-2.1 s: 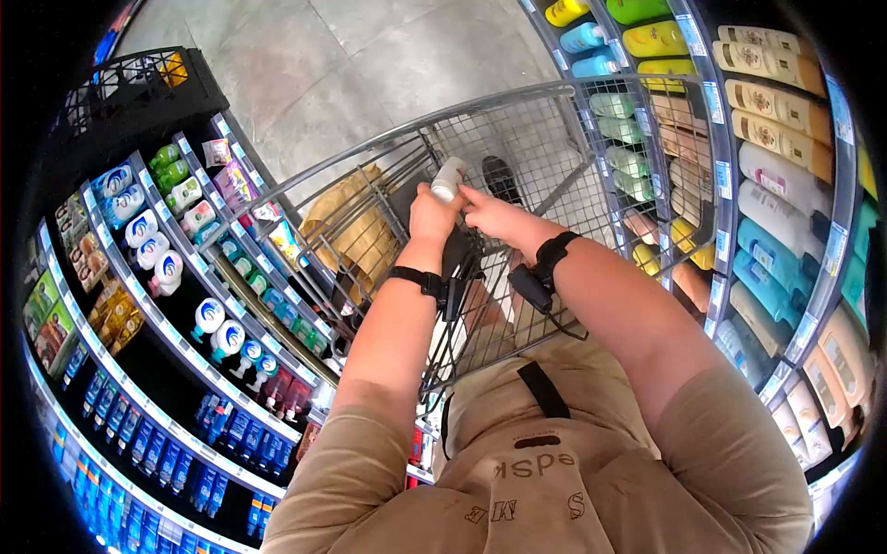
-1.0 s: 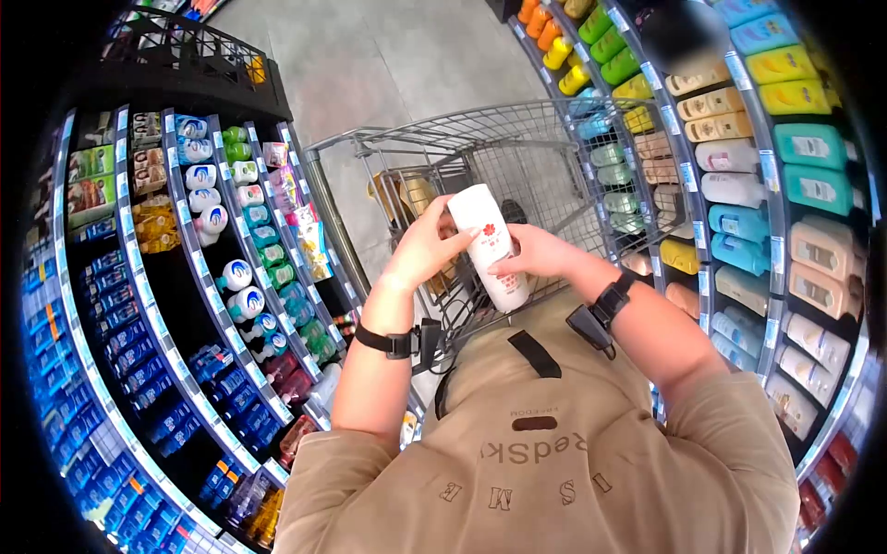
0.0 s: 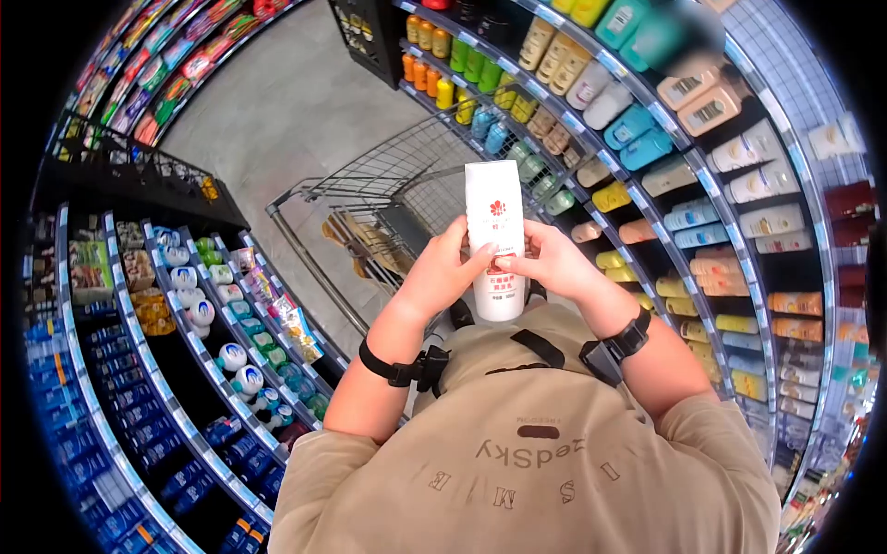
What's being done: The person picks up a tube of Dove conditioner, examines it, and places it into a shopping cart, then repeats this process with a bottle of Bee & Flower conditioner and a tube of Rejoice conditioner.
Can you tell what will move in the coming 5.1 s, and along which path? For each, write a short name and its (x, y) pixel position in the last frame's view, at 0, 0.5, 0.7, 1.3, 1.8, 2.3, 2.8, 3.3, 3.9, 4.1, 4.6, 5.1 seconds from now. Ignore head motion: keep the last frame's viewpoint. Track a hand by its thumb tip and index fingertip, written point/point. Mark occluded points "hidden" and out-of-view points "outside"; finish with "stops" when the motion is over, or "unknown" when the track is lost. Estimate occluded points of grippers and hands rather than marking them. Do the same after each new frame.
white Bee & Flower conditioner bottle: (496, 240) (588, 244) (635, 264) (717, 312) (736, 296) (752, 271) (747, 255) (744, 249) (742, 242) (744, 240) (748, 229) (748, 229)
left hand: (495, 244)/(486, 229) (618, 253)/(607, 235) (678, 274)/(665, 257) (754, 333)/(745, 320) (764, 316)/(772, 300) (784, 270)/(795, 263) (778, 265)/(780, 247) (773, 267)/(771, 245) (769, 262)/(773, 242) (768, 263)/(773, 243) (765, 267)/(768, 250) (680, 252)/(680, 251)
right hand: (499, 261)/(492, 237) (628, 254)/(614, 236) (681, 279)/(666, 263) (756, 337)/(749, 323) (769, 325)/(777, 307) (786, 281)/(794, 267) (778, 268)/(778, 263) (773, 267)/(771, 263) (769, 265)/(769, 259) (769, 265)/(770, 258) (768, 278)/(772, 268) (731, 344)/(730, 341)

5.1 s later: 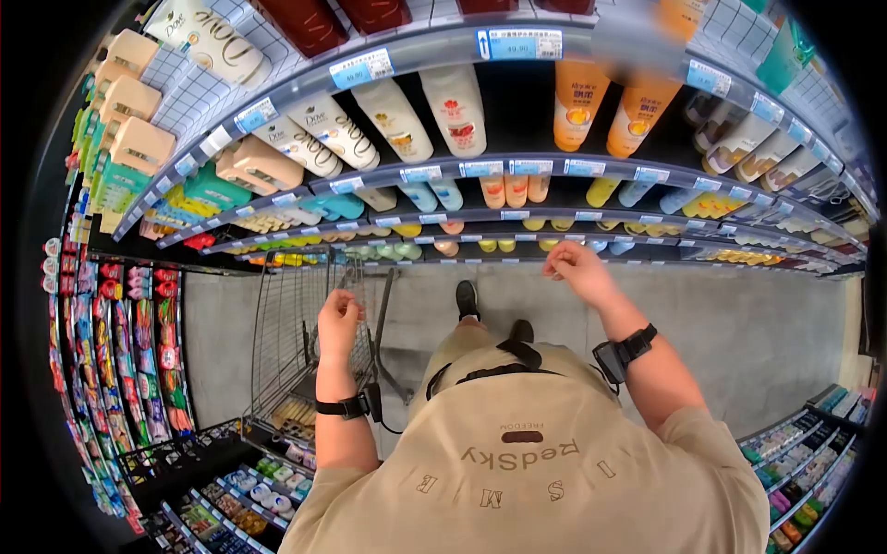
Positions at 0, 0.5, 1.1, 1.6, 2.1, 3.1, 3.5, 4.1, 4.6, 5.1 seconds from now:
metal shopping cart: (308, 339) (308, 339) (308, 339) (326, 343) (334, 342) (347, 342) (366, 347) (389, 348) (396, 348) (398, 350)
left hand: (351, 297)/(353, 294) (331, 333)/(330, 329) (317, 400)/(314, 396) (342, 394)/(330, 379) (356, 394)/(346, 378) (388, 404)/(382, 385) (409, 404)/(404, 387) (441, 414)/(435, 396) (451, 408)/(446, 393) (460, 410)/(453, 392)
right hand: (553, 259)/(550, 257) (562, 295)/(557, 296) (476, 384)/(476, 381) (470, 426)/(467, 418) (504, 423)/(501, 419) (647, 409)/(641, 409) (644, 404)/(639, 404) (643, 405)/(637, 405) (656, 408)/(650, 408) (664, 413)/(658, 413)

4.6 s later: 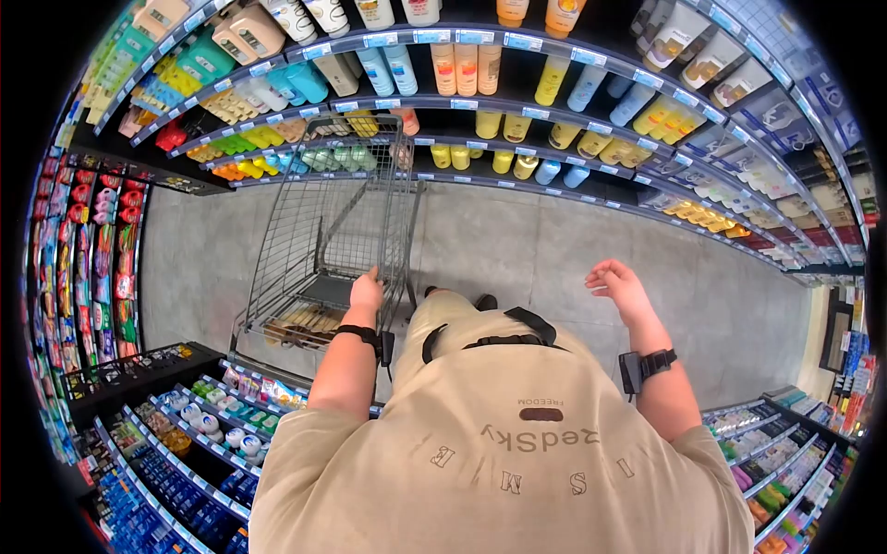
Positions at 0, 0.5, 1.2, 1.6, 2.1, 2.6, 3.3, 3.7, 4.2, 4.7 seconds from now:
left hand: (378, 278)/(374, 263) (386, 277)/(381, 259) (390, 284)/(384, 264) (391, 265)/(387, 257) (374, 251)/(375, 251) (377, 183)/(378, 179) (481, 16)/(479, 9) outside outside (522, 2)/outside
right hand: (601, 268)/(594, 269) (611, 279)/(605, 280) (587, 220)/(581, 221) (552, 177)/(546, 178) (537, 148)/(531, 151) (568, 87)/(559, 81) (565, 12)/outside (544, 0)/outside outside (566, 12)/outside

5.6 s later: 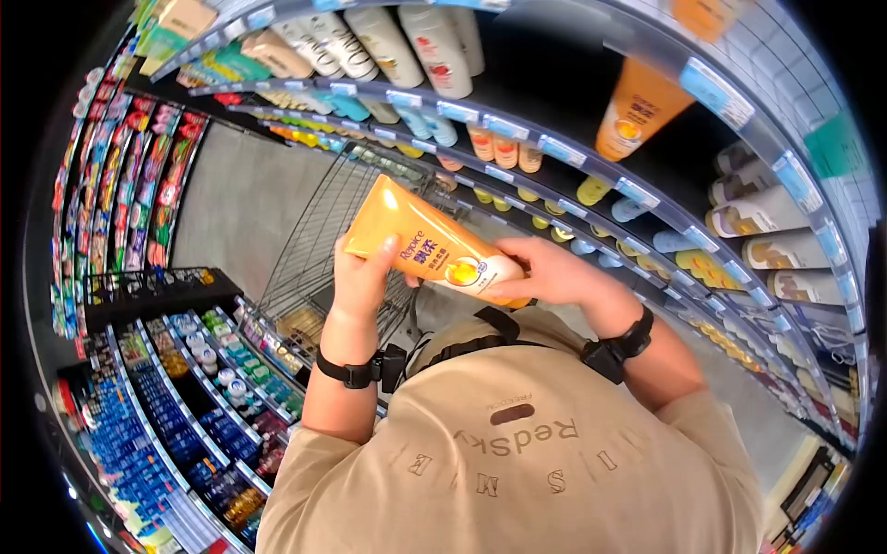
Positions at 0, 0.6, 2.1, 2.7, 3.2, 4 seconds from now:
orange Rejoice conditioner tube: (434, 247) (318, 340) (291, 357) (331, 307) (380, 306) (373, 308)
left hand: (393, 232)/(403, 215) (280, 341)/(289, 335) (276, 377)/(283, 374) (335, 314)/(340, 319) (387, 330)/(386, 328) (359, 322)/(363, 326)
right hand: (492, 294)/(484, 261) (353, 331)/(363, 330) (300, 313)/(304, 316) (349, 297)/(360, 300) (359, 313)/(364, 319) (380, 292)/(385, 294)

